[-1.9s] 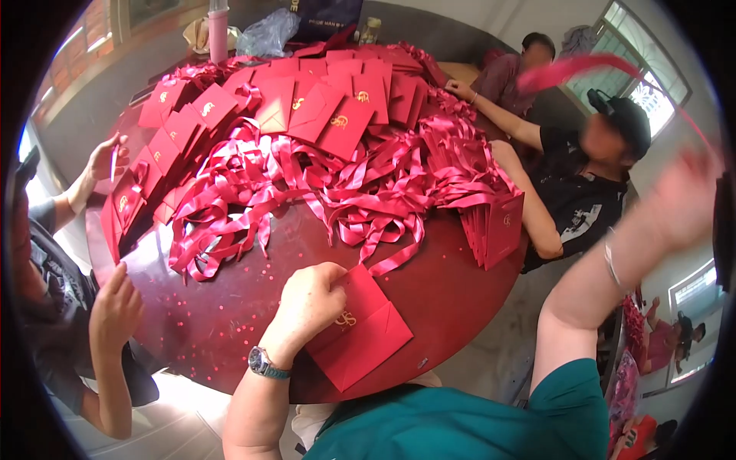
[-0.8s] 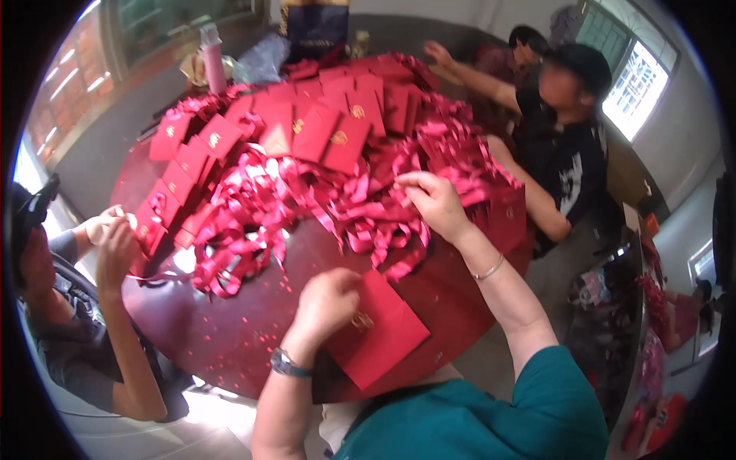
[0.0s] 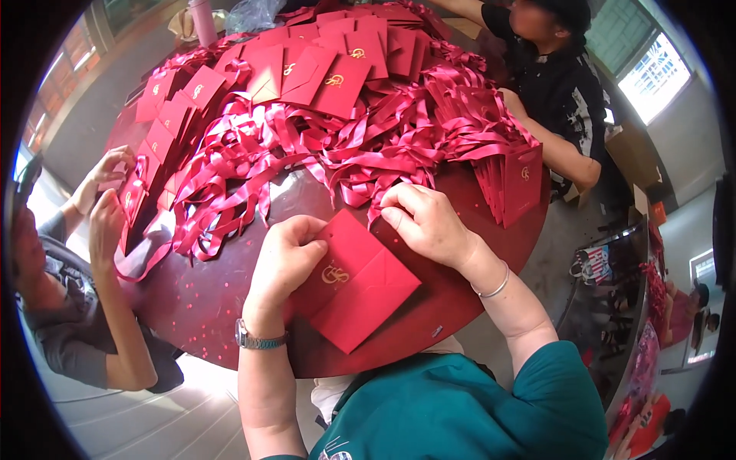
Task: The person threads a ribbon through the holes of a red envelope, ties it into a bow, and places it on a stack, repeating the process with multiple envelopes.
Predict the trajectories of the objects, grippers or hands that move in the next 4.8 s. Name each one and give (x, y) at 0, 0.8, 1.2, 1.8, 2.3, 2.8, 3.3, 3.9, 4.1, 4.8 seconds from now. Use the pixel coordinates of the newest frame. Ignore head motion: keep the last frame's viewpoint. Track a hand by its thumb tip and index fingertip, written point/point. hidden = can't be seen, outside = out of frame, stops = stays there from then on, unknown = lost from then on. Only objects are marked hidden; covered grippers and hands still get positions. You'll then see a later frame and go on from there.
red paper gift bag with gold logo: (350, 281) (356, 295) (355, 292) (354, 298) (357, 304) (370, 304) (376, 301) (334, 301) (329, 301) (371, 283)
pink satin ribbon: (377, 209) hidden hidden (367, 205) (370, 209) (345, 239) (347, 243) (344, 253) (340, 251) (389, 259)
left hand: (319, 243)/(324, 230) (329, 243)/(336, 235) (328, 238)/(336, 229) (334, 245)/(344, 234) (347, 252)/(350, 237) (264, 217)/(267, 204) (332, 306)/(322, 294) (278, 310)/(271, 301) (275, 312)/(270, 305) (320, 275)/(317, 268)
right hand: (381, 217)/(384, 213) (348, 233)/(353, 231) (347, 230)/(350, 226) (359, 250)/(357, 233) (357, 264)/(358, 241) (371, 261)/(374, 240) (367, 258)/(369, 239) (415, 225)/(400, 214) (409, 231)/(401, 225) (421, 345)/(406, 336)

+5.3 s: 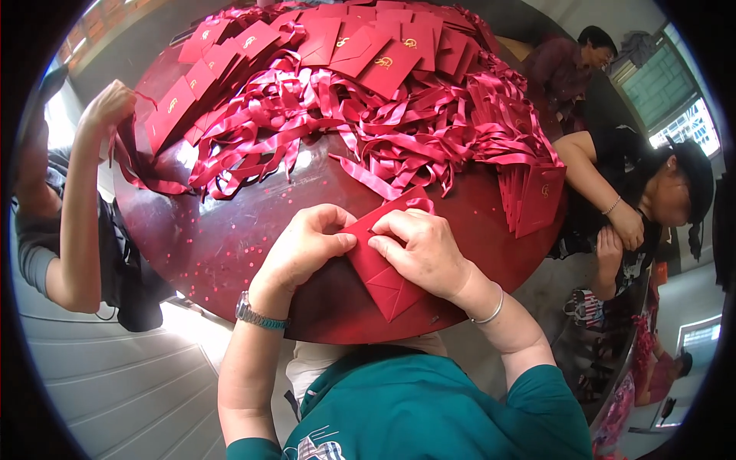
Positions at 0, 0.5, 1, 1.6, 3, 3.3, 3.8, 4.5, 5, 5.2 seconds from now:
red paper gift bag with gold logo: (390, 253) (384, 254) (386, 252) (383, 256) (387, 249) (390, 220) (388, 217) (391, 234) (401, 272) (388, 283)
pink satin ribbon: (397, 195) (386, 197) (391, 197) (383, 197) (391, 199) (398, 194) (389, 180) (338, 194) (358, 214) (345, 241)
left hand: (353, 240)/(356, 229) (349, 240)/(356, 230) (348, 239)/(356, 229) (346, 240)/(353, 228) (361, 244)/(360, 238) (340, 229)/(342, 225) (342, 233)/(345, 226) (351, 243)/(353, 239) (328, 234)/(329, 233) (288, 211)/(288, 211)
right hand: (376, 242)/(376, 225) (371, 241)/(370, 229) (376, 242)/(374, 234) (373, 236)/(373, 233) (373, 261)/(373, 242) (369, 302)/(367, 277) (387, 243)/(381, 225) (372, 219)/(366, 212) (388, 249)/(387, 246) (389, 251)/(387, 245)

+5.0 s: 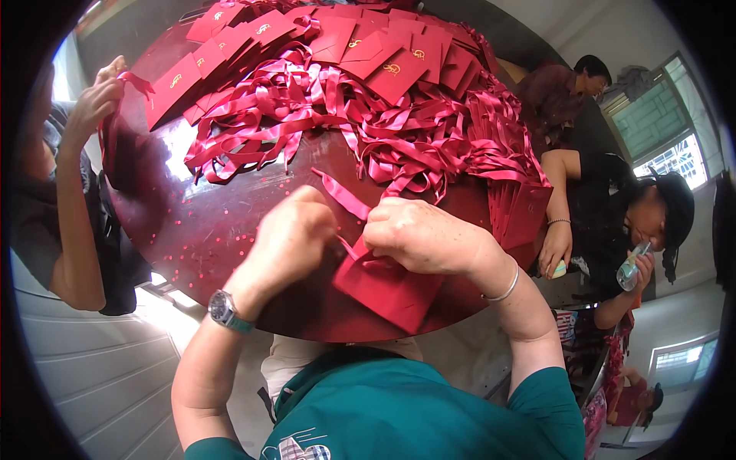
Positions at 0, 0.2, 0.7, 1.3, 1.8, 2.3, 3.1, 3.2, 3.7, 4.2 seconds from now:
red paper gift bag with gold logo: (393, 274) (379, 283) (367, 286) (370, 286) (370, 291) (371, 295) (368, 289) (367, 283) (371, 275) (377, 249)
pink satin ribbon: (354, 213) (338, 239) (360, 243) (354, 243) (355, 248) (362, 262) (354, 248) (350, 244) (350, 223) (302, 228)
left hand: (323, 230)/(323, 229) (284, 203)/(283, 203) (301, 233)/(296, 225) (334, 248)/(329, 232) (337, 252)/(333, 237) (334, 256)/(328, 246) (321, 252)/(316, 244) (317, 246)/(312, 239) (340, 234)/(339, 222) (228, 187)/(220, 166)
right hand: (382, 249)/(382, 246) (384, 251)/(382, 245) (391, 232)/(388, 224) (371, 252)/(378, 246) (368, 252)/(373, 248) (332, 231)/(332, 226) (418, 208)/(416, 202) (410, 241)/(410, 224) (395, 256)/(400, 212) (352, 280)/(339, 244)

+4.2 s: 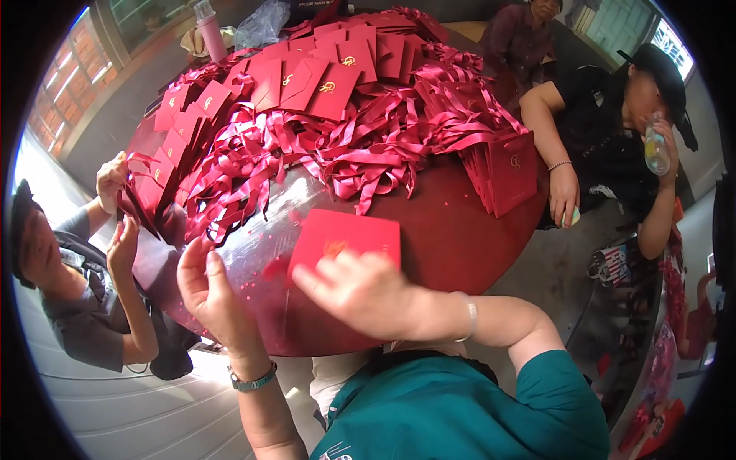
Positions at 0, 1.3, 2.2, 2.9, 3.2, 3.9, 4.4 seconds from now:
red paper gift bag with gold logo: (345, 262) (339, 281) (349, 288) (351, 282) (351, 283) (358, 290) (342, 303)
pink satin ribbon: (279, 264) (242, 282) stops
pink satin ribbon: hidden (330, 234) (369, 206) (322, 213) (326, 215) (339, 228) (321, 234)
left hand: (212, 252)/(202, 238) (317, 254)/(322, 238) (324, 244)/(325, 237) (331, 242)/(332, 234) (332, 238)/(336, 233) (340, 244)/(348, 238) (325, 261)/(328, 254)
right hand: (332, 296)/(307, 269) (334, 236)/(335, 231) (338, 243)/(338, 240) (337, 240)/(333, 230) (342, 239)/(336, 228) (351, 247)/(346, 240) (334, 266)/(329, 253)

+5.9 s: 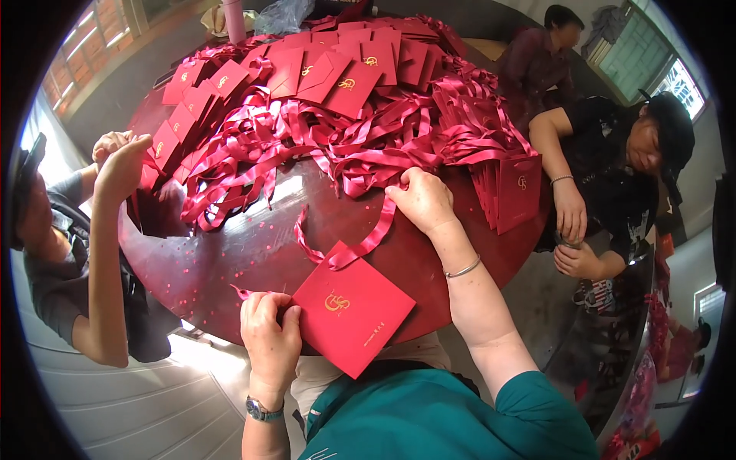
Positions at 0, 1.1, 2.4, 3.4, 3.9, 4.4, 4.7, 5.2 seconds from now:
red paper gift bag with gold logo: (348, 309) (371, 275) (364, 257) (362, 250) stops
pink satin ribbon: (359, 248) (376, 206) (344, 192) (376, 191) (376, 192) (367, 195) (372, 190) (321, 197)
left hand: (291, 309)/(285, 302) (327, 239)/(324, 233) (313, 235)/(312, 233) (321, 238)/(323, 229) (319, 240)/(322, 231) (319, 242)/(323, 233) (319, 240)/(322, 231) (323, 236)/(324, 226)
right hand: (392, 189)/(403, 188) (350, 254)/(344, 242) (346, 223)/(350, 216) (348, 231)/(350, 229) (347, 229)/(351, 227) (340, 233)/(342, 232) (339, 233)/(340, 217) (345, 230)/(334, 211)

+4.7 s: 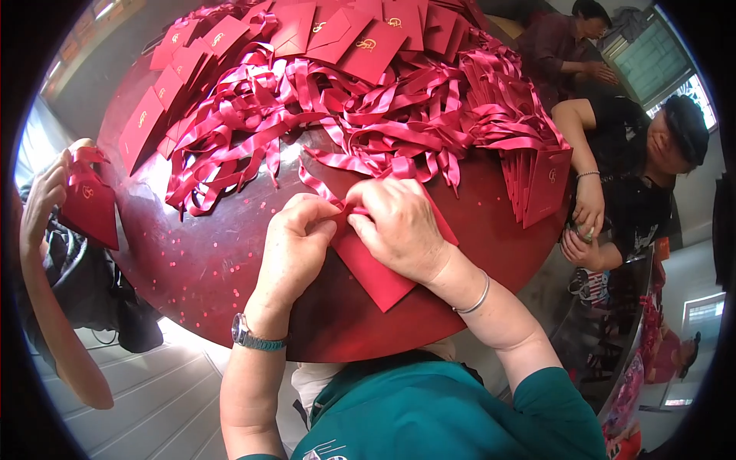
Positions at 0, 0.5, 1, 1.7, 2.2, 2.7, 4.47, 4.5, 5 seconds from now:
red paper gift bag with gold logo: (390, 244) (387, 240) (385, 260) (396, 244) (387, 228) (387, 237) (393, 317) (393, 316) (366, 322)
pink satin ribbon: (397, 170) (336, 176) (347, 186) (339, 188) (374, 197) (377, 205) (340, 275) (337, 272) (350, 277)
left hand: (330, 226)/(334, 215) (336, 222)/(338, 210) (340, 217)/(349, 214) (333, 250)/(335, 241) (318, 240)/(325, 229) (313, 241)/(318, 233) (327, 257)/(330, 253) (321, 252)/(324, 249) (283, 223)/(283, 226)
right hand: (356, 220)/(358, 201) (364, 217)/(352, 194) (365, 235)/(352, 214) (361, 253)/(349, 220) (392, 190)/(393, 151) (403, 207)/(391, 146) (363, 299)/(367, 290) (362, 295)/(365, 287) (355, 279)/(349, 275)

